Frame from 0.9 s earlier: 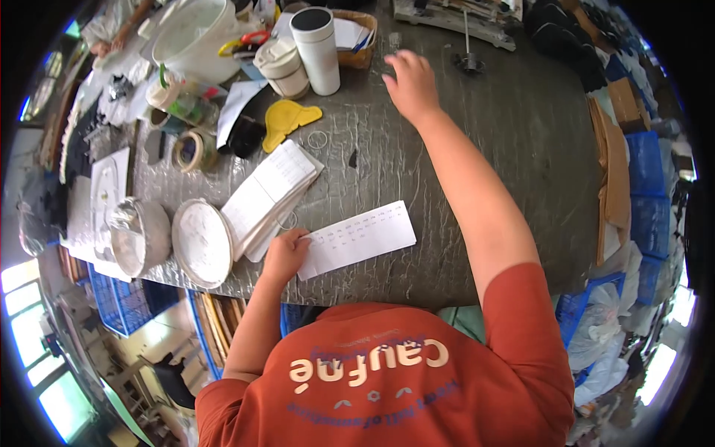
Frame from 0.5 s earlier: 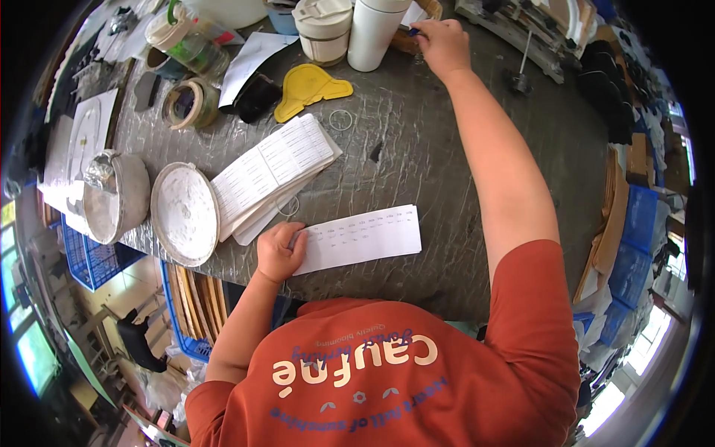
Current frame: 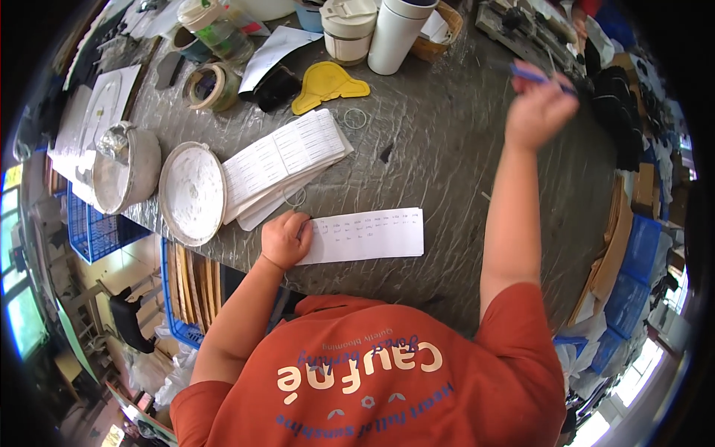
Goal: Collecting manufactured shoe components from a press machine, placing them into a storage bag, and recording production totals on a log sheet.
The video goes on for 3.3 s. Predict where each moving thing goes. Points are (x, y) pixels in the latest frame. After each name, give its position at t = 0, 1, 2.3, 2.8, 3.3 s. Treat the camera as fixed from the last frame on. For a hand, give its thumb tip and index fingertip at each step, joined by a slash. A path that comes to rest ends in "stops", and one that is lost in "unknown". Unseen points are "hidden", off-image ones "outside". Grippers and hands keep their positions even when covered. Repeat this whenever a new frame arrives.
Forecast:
white paper log slip with handwritten numbers: (362, 236) (358, 230) (358, 225) (513, 16) outside
blue pen: (543, 79) (423, 237) (410, 229) (544, 72) (472, 33)
left hand: (307, 225)/(304, 223) (309, 218)/(304, 216) (312, 216)/(315, 205) (324, 205)/(320, 199) (324, 210)/(320, 205)
right hand: (542, 79)/(540, 75) (399, 224)/(405, 226) (405, 213)/(405, 206) (548, 61)/(548, 58) (466, 29)/(465, 27)

